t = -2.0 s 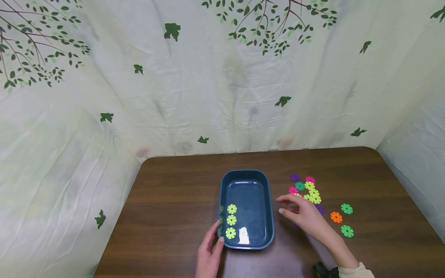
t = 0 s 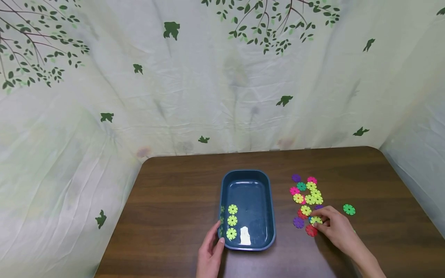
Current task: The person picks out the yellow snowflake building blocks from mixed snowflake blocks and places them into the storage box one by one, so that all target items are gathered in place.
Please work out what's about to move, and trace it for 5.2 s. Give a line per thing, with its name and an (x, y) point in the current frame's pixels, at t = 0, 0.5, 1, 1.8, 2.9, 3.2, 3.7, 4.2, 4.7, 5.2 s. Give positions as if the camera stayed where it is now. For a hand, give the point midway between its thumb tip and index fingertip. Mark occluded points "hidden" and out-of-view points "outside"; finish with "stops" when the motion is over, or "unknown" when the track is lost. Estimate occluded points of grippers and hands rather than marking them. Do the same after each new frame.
yellow snowflake block: (316, 221) (315, 221) (307, 214) (289, 204) (262, 193) (255, 190) (246, 189) (241, 189) (237, 193) (233, 196)
right hand: (305, 221) (306, 219) (299, 211) (284, 202) (255, 190) (249, 188) (240, 186) (235, 185) (232, 190) (228, 193)

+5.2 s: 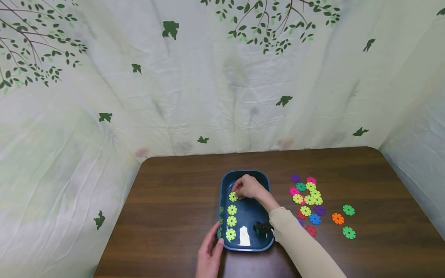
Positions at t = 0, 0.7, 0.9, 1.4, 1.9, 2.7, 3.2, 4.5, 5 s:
right hand: (228, 193) (228, 194) (228, 194) (228, 193) (226, 192) (242, 194) (262, 198) (296, 209) (296, 211)

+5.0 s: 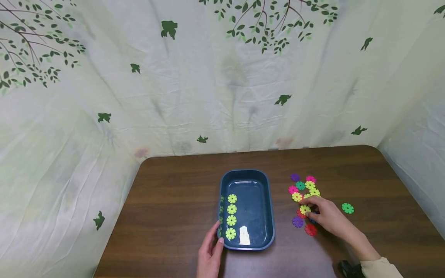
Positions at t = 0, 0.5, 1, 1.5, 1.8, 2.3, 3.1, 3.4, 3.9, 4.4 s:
yellow snowflake block: (305, 209) (307, 210) (304, 206) (298, 202) (292, 198) (283, 193) (266, 188) (259, 187) (249, 184) (240, 184)
right hand: (296, 210) (299, 209) (298, 205) (292, 201) (287, 197) (278, 191) (260, 185) (253, 184) (243, 181) (235, 180)

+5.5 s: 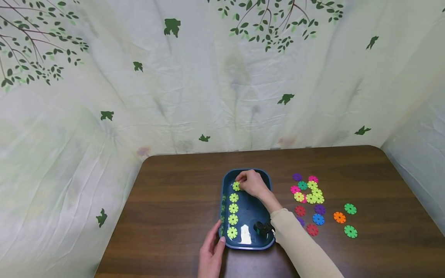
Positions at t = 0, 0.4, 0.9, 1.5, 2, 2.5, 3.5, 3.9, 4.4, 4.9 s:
right hand: (231, 183) (230, 184) (231, 184) (231, 180) (236, 179) (254, 184) (290, 195) (304, 193) (312, 190) (309, 190)

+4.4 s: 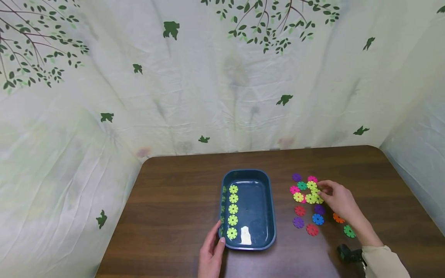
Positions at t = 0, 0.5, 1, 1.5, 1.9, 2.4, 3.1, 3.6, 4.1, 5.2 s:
yellow snowflake block: (311, 185) (311, 185) (311, 184) (312, 186) (313, 187) (307, 188) (294, 188) (285, 187) (274, 189) (256, 205)
right hand: (311, 190) (308, 190) (305, 186) (306, 187) (309, 186) (302, 187) (290, 185) (280, 184) (270, 186) (249, 201)

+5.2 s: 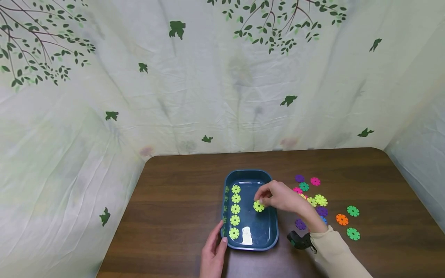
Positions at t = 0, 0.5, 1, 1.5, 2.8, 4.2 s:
yellow snowflake block: (259, 205) (254, 210) (249, 213) (247, 220) (248, 231) (248, 231)
right hand: (252, 202) (246, 206) (240, 209) (238, 216) (237, 220) (250, 199)

